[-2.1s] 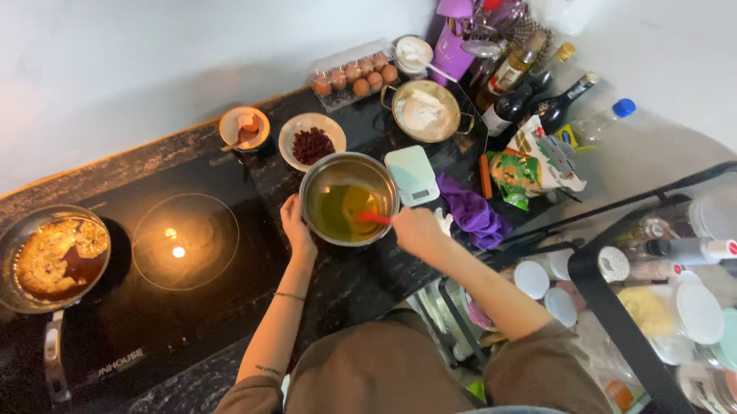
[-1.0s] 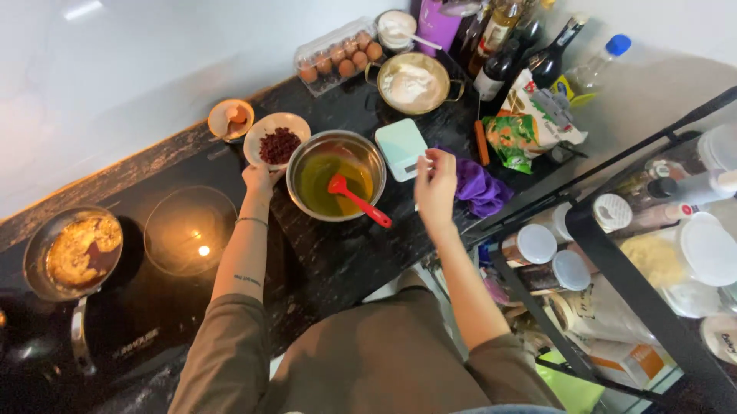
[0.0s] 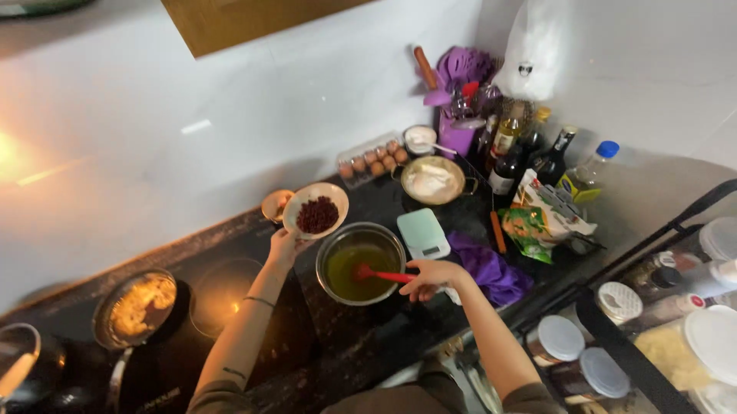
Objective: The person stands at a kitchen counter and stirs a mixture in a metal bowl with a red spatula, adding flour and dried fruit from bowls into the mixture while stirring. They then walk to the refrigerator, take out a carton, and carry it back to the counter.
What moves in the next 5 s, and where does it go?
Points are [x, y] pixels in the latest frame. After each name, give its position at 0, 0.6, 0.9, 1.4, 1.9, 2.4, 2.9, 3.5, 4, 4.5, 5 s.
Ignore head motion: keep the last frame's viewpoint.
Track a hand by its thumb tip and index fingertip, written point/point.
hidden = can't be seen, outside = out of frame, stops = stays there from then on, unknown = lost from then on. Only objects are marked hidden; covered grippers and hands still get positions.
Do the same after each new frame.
red silicone spatula: [391, 276] [379, 258] [377, 251] [377, 251] [377, 251] [377, 251] [377, 251] [367, 293] [358, 307] [354, 330] [355, 320]
steel mixing bowl: [360, 263] [360, 263] [360, 263] [360, 263] [360, 263] [360, 263] [360, 263] [360, 263] [354, 305] stops
shallow white bowl: [316, 212] [332, 236] [336, 237] [349, 227] [349, 226] [347, 223] [328, 216] [324, 242] stops
heap of dark red dried fruit: [317, 215] [325, 237] [317, 238] [305, 295] [305, 295] [305, 295] [305, 295] [305, 295] [301, 327] [295, 324] [286, 330]
left hand: [299, 226]/[302, 225] [312, 253]/[309, 246] [317, 253]/[315, 241] [327, 247]/[323, 227] [328, 246]/[323, 224] [323, 244]/[318, 221] [317, 227]/[319, 228] [306, 261]/[304, 265] [318, 287]/[323, 279] stops
right hand: [404, 283]/[405, 272] [406, 232]/[413, 217] [347, 234]/[346, 217] [355, 239]/[353, 227] [360, 237]/[355, 219] [366, 270]/[351, 262] [368, 283]/[364, 280] [396, 291]/[399, 281] [398, 308]/[392, 298] [398, 331]/[397, 327] [403, 328]/[403, 325]

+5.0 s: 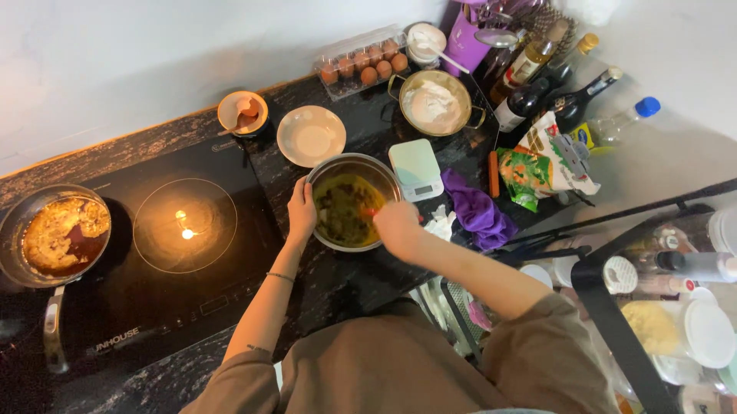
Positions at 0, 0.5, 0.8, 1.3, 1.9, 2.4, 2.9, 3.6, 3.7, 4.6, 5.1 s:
red silicone spatula: [372, 213] [368, 202] [370, 202] [354, 211] [365, 204] [366, 195] [389, 238] [393, 206] [398, 195] [425, 146] [399, 152]
steel mixing bowl: [352, 202] [354, 202] [354, 203] [358, 200] [356, 200] [357, 202] [359, 200] [358, 199] [360, 199] [362, 224] [362, 224]
two-handled brass pot: [435, 103] [435, 103] [435, 103] [435, 103] [435, 103] [435, 103] [435, 103] [435, 103] [435, 103] [421, 122] [461, 107]
left hand: [307, 183]/[310, 175] [309, 182]/[313, 174] [310, 182]/[313, 174] [311, 180]/[315, 172] [310, 181]/[313, 174] [311, 182]/[314, 173] [316, 191]/[312, 178] [307, 194]/[311, 187] [308, 195]/[312, 189] [385, 168]/[375, 145] [340, 161]/[324, 151]
right hand: [393, 227]/[393, 224] [382, 217]/[382, 214] [391, 220]/[389, 212] [371, 223]/[370, 217] [378, 209]/[380, 207] [387, 193]/[378, 187] [392, 244]/[381, 241] [394, 205]/[392, 205] [396, 199]/[395, 198] [465, 127]/[458, 131] [489, 136]/[496, 141]

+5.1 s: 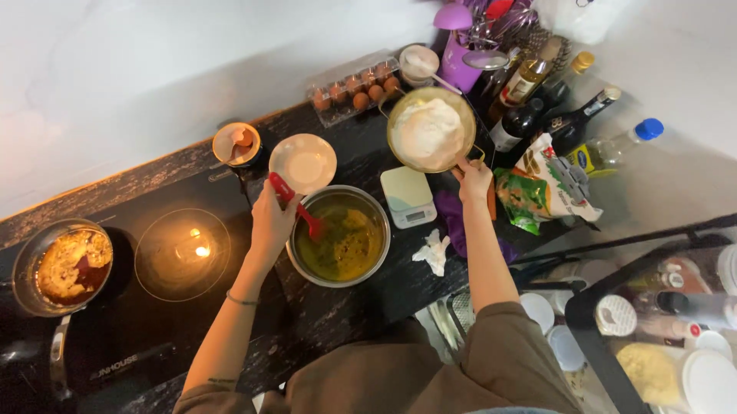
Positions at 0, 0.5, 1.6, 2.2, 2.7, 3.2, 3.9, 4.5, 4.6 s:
red silicone spatula: [298, 207] [280, 239] [265, 252] [262, 255] [264, 266] [308, 267] [321, 256] [330, 254] [335, 254]
steel mixing bowl: [337, 236] [337, 236] [337, 236] [337, 236] [337, 236] [337, 236] [331, 261] [338, 265] [338, 272]
two-handled brass pot: [431, 130] [350, 217] [325, 237] [349, 213] [414, 142] [373, 177] stops
left hand: [300, 195]/[284, 185] [285, 227]/[265, 228] [266, 241]/[248, 244] [262, 247]/[246, 249] [270, 264]/[258, 252] [306, 272]/[285, 243] [267, 258]/[275, 248] [275, 265]/[280, 256] [276, 269]/[281, 262]
right hand: [460, 157]/[468, 162] [400, 241]/[406, 248] [384, 255]/[387, 262] [401, 241]/[407, 243] [434, 162]/[437, 157] [305, 275]/[292, 241] [331, 251]/[327, 250] [341, 241]/[330, 249] [346, 240]/[339, 248]

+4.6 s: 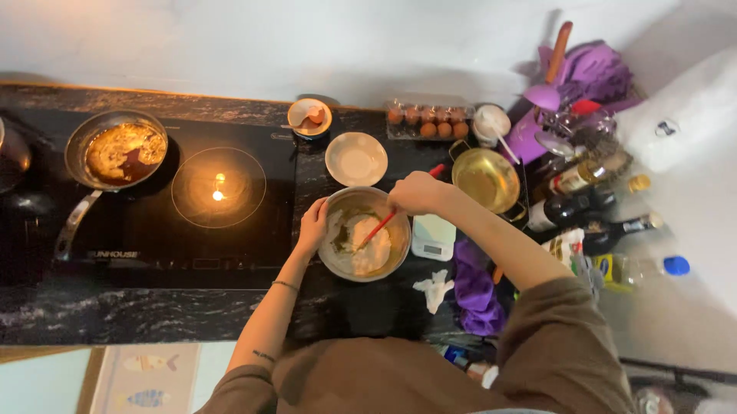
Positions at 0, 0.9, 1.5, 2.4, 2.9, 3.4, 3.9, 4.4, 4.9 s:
red silicone spatula: [389, 216] [400, 237] [388, 240] [394, 225] [397, 222] [400, 236] [390, 237] [400, 237] [397, 230]
steel mixing bowl: [363, 233] [382, 206] [380, 216] [380, 224] stops
left hand: [326, 202]/[330, 198] [334, 216]/[332, 216] [337, 238]/[335, 242] stops
right hand: [406, 210]/[395, 213] [415, 235]/[412, 235] [405, 247]/[398, 242] [407, 223]/[398, 220] [409, 222]/[398, 220] [414, 238]/[408, 235] [403, 248]/[399, 244] [414, 241]/[409, 238] [404, 225]/[398, 223]

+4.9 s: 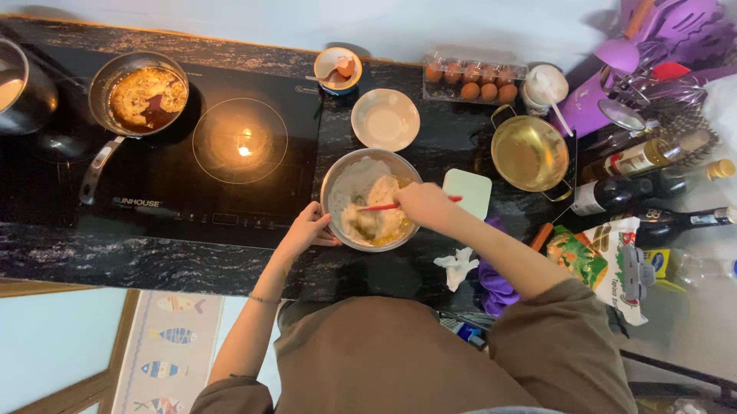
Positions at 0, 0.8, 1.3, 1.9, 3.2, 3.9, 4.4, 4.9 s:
red silicone spatula: [397, 206] [400, 201] [402, 203] [411, 198] [410, 199] [415, 239] [394, 188] [404, 188]
right hand: [405, 201]/[399, 199] [408, 199]/[407, 198] [411, 208]/[408, 206] [419, 203]/[414, 200] [417, 201]/[412, 199] [411, 235]/[418, 243] [408, 199]/[400, 190] [419, 197]/[417, 192]

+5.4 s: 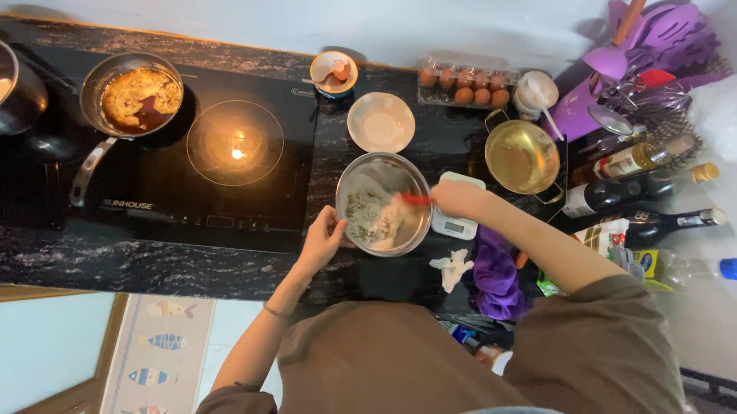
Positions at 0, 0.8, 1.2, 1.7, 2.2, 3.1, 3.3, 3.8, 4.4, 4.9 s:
red silicone spatula: [424, 200] [411, 194] [410, 206] [412, 193] [420, 202] [416, 227] [423, 212] [415, 219] [414, 206] [374, 206]
steel mixing bowl: [385, 204] [375, 199] [377, 199] [380, 201] [387, 202] [387, 204] [381, 199] [384, 199] [382, 203] [351, 187]
left hand: [345, 220]/[343, 222] [332, 212]/[330, 215] [333, 210]/[331, 213] [338, 213]/[337, 215] [348, 213]/[345, 215] [343, 214]/[341, 214] [338, 212]/[337, 213] [342, 211]/[340, 212] [339, 207]/[339, 209] [312, 202]/[310, 204]
right hand: [440, 197]/[435, 193] [419, 205]/[411, 196] [433, 218]/[405, 206] [434, 207]/[415, 195] [450, 223]/[424, 202] [417, 221]/[407, 230] [425, 216]/[424, 222] [438, 232]/[409, 217] [443, 225]/[416, 206] [394, 223]/[383, 209]

